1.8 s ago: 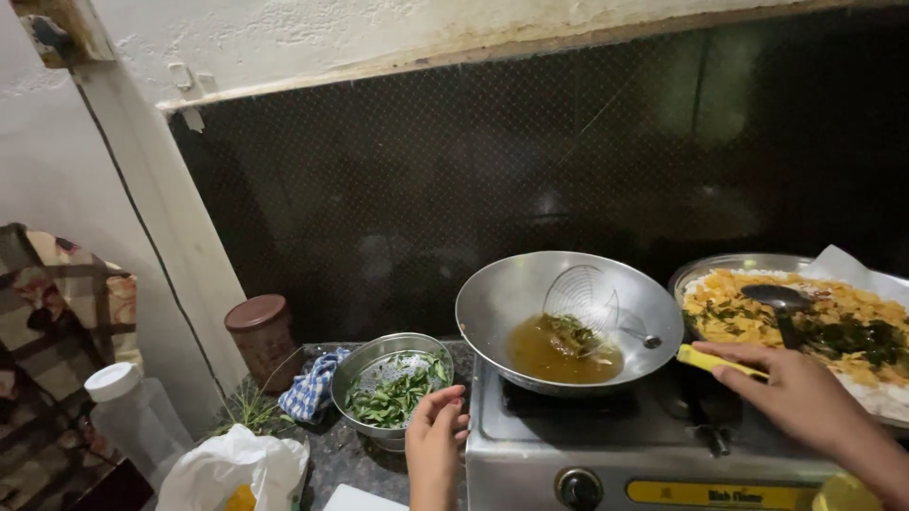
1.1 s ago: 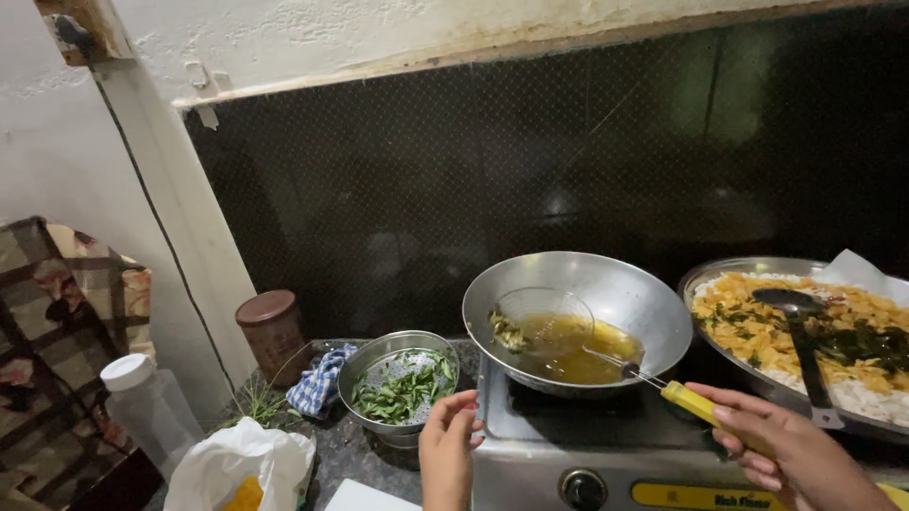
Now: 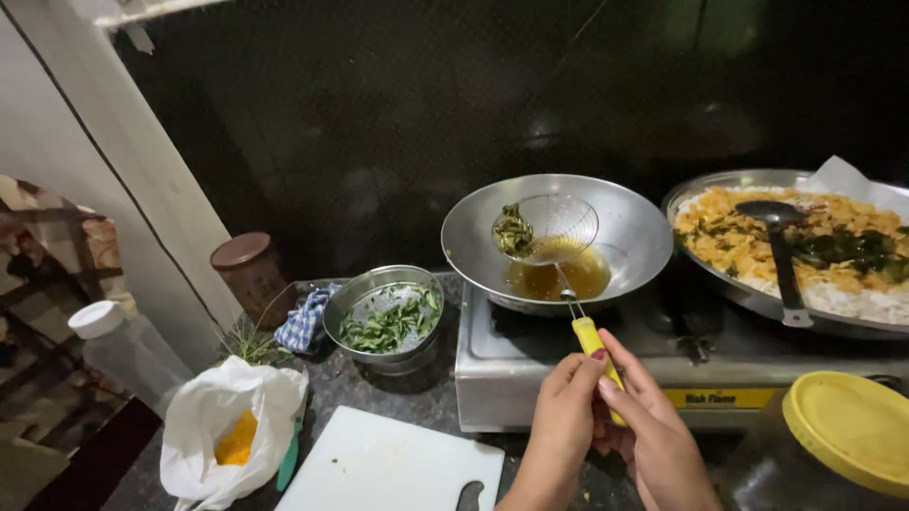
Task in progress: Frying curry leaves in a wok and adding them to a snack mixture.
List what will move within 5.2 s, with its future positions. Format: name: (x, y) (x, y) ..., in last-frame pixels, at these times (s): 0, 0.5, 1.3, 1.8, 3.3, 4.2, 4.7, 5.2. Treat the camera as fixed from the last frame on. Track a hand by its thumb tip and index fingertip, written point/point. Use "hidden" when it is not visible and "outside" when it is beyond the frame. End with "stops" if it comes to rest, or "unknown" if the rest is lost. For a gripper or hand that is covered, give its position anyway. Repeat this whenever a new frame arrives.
clump of fried curry leaves: (513, 231) (521, 224) (526, 223) (525, 219) (529, 210) (527, 205) (519, 206) (520, 204)
left hand: (596, 356)/(606, 384) (589, 379)/(607, 391) (586, 390)/(609, 403) (612, 408)/(609, 417) (609, 406)/(609, 412) (600, 409)/(595, 417) (598, 410)/(591, 414) (590, 407)/(584, 414)
right hand: (605, 381)/(599, 344) (602, 402)/(601, 354) (602, 419)/(597, 371) (602, 424)/(598, 382) (611, 411)/(597, 400) (593, 420)/(594, 396) (588, 422)/(591, 398) (580, 419)/(582, 394)

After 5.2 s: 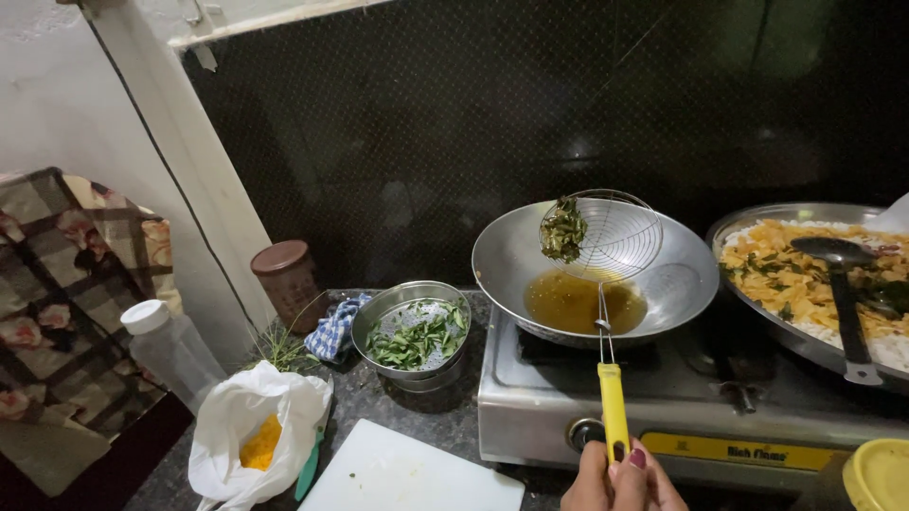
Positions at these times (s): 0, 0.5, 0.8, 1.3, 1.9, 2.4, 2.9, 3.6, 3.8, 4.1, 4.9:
wire skimmer with yellow handle: (602, 309) (602, 308) (602, 308) (613, 301) (612, 301) (613, 301) (618, 303) (626, 313) (627, 313) (625, 313) (608, 319)
clump of fried curry leaves: (562, 230) (563, 228) (563, 227) (573, 225) (572, 222) (575, 221) (581, 225) (586, 250) (586, 249) (584, 240) (567, 234)
left hand: (631, 455)/(624, 462) (631, 456)/(624, 459) (633, 459)/(627, 465) (641, 451)/(634, 474) (643, 449)/(633, 480) (643, 448)/(635, 480) (646, 452)/(637, 481) (656, 462)/(650, 494) (657, 463)/(648, 497) (657, 463)/(647, 495) (635, 478)/(633, 486)
right hand: (618, 464)/(620, 436) (620, 465)/(615, 433) (623, 466)/(615, 432) (636, 460)/(618, 425) (635, 459)/(614, 424) (633, 462)/(614, 421) (639, 465)/(617, 427) (646, 471)/(626, 426) (646, 472)/(625, 427) (646, 476)/(626, 434) (625, 487)/(610, 448)

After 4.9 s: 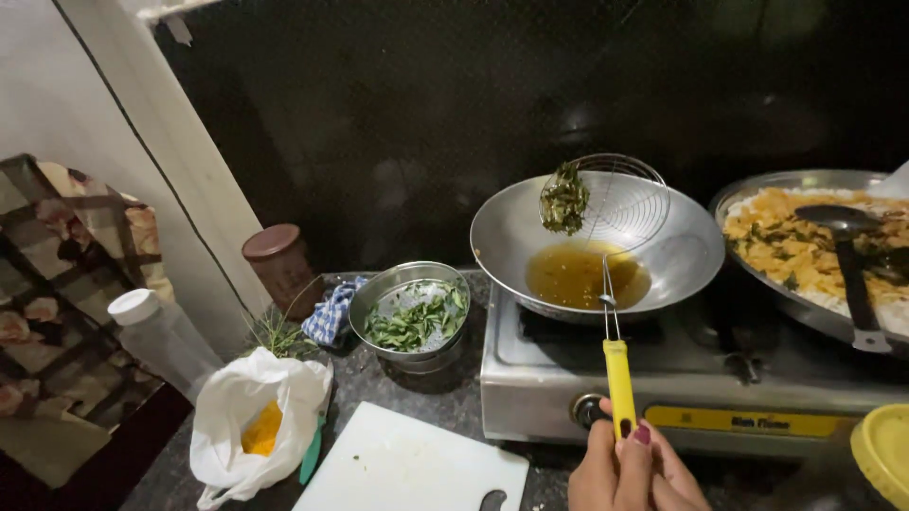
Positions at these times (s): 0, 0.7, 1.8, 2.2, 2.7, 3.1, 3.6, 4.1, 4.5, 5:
clump of fried curry leaves: (564, 200) (558, 198) (558, 174) (564, 181) (555, 211) (554, 205) (554, 187) (553, 204) (556, 205) (559, 180)
left hand: (634, 433)/(631, 441) (626, 431)/(622, 437) (614, 427)/(619, 428) (621, 424)/(622, 426) (627, 432)/(623, 442) (620, 422)/(619, 433) (620, 419)/(619, 435) (620, 419)/(620, 426) stops
right hand: (624, 445)/(609, 410) (620, 439)/(604, 407) (637, 422)/(608, 399) (638, 424)/(615, 397) (630, 426)/(609, 398) (634, 420)/(610, 397) (630, 424)/(612, 396) (627, 426)/(611, 396) (626, 422)/(610, 392) (631, 421)/(616, 391)

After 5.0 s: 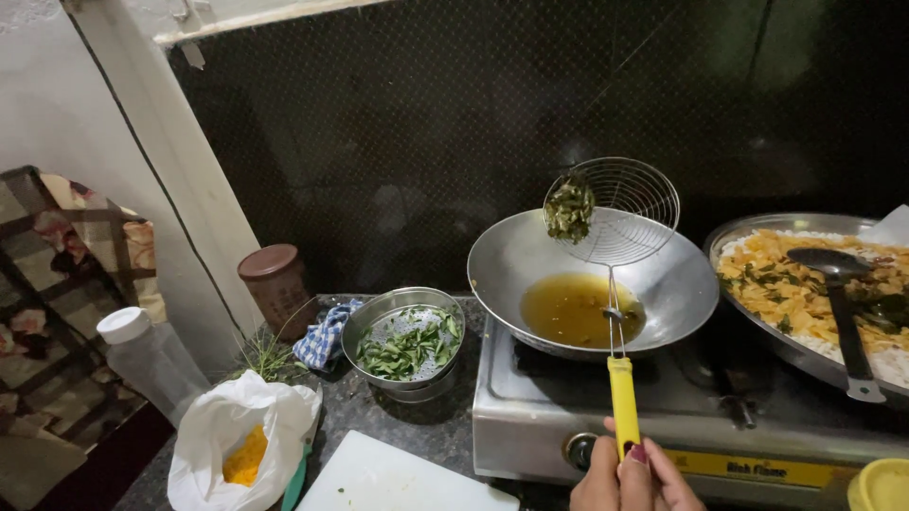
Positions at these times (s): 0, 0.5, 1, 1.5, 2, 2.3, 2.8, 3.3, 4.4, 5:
wire skimmer with yellow handle: (612, 298) (608, 308) (616, 300) (612, 309) (621, 299) (622, 299) (614, 308) (613, 303) (618, 303) (605, 318)
clump of fried curry leaves: (570, 209) (563, 234) (570, 211) (565, 230) (573, 206) (575, 206) (566, 228) (566, 217) (571, 216) (560, 247)
left hand: (629, 452)/(629, 460) (637, 459)/(632, 466) (639, 461)/(637, 465) stops
right hand: (639, 458)/(623, 426) (643, 459)/(617, 431) (645, 466)/(625, 433) (648, 473)/(627, 438) (652, 472)/(629, 437) (651, 472)/(630, 436) (646, 472)/(623, 439) stops

